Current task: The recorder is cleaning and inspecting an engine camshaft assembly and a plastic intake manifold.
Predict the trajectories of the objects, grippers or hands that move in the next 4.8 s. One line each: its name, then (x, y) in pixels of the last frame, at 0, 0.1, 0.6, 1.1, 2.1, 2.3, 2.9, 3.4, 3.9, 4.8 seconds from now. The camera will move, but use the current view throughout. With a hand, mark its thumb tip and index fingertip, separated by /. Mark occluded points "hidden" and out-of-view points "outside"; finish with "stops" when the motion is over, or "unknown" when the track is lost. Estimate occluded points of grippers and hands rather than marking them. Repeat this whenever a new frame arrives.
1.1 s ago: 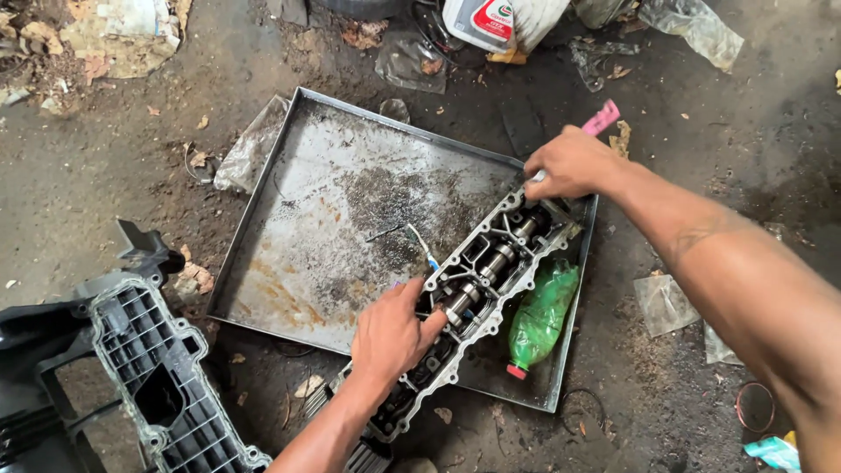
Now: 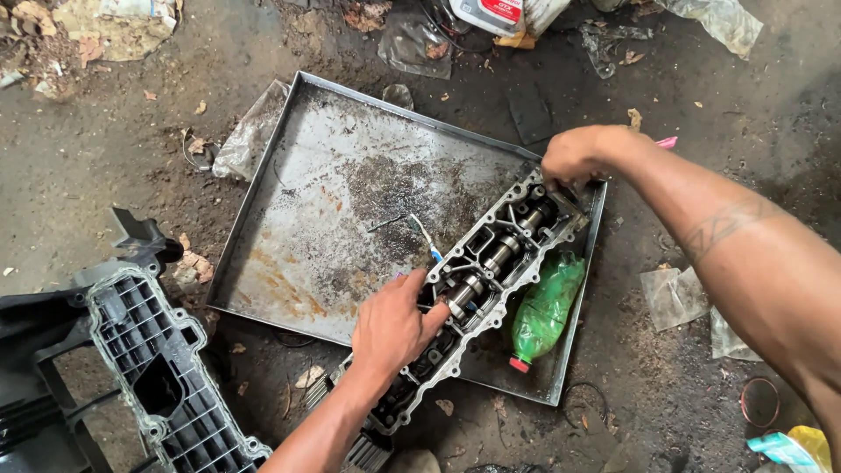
pink-handled utility knife: (628, 155) (625, 158) (602, 119) (595, 119) (602, 147) (593, 132) (586, 139) (585, 134) (570, 167) (624, 157)
right hand: (551, 185)/(567, 186) (550, 183)/(567, 186) (551, 168)/(556, 166) (536, 178)/(550, 170) (546, 182)/(537, 169) (546, 182)/(536, 175) (541, 185)/(539, 174) (564, 133)/(585, 143) (571, 164)/(575, 179) (580, 203)/(576, 199)

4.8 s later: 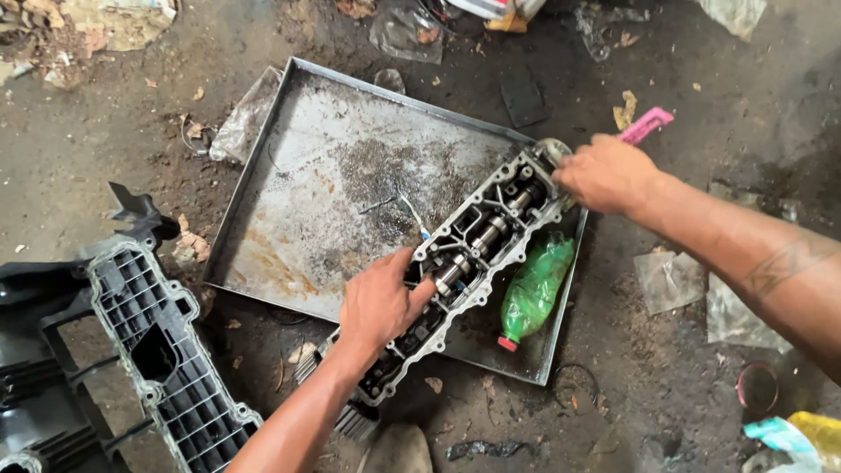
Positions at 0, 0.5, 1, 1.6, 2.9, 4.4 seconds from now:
pink-handled utility knife: (618, 142) (625, 149) (630, 206) (618, 213) (586, 200) (617, 234)
right hand: (575, 189)/(570, 185) (576, 197)/(580, 188) (573, 201)/(579, 202) (561, 204)/(573, 200) (559, 195)/(565, 190) (577, 207)/(575, 195)

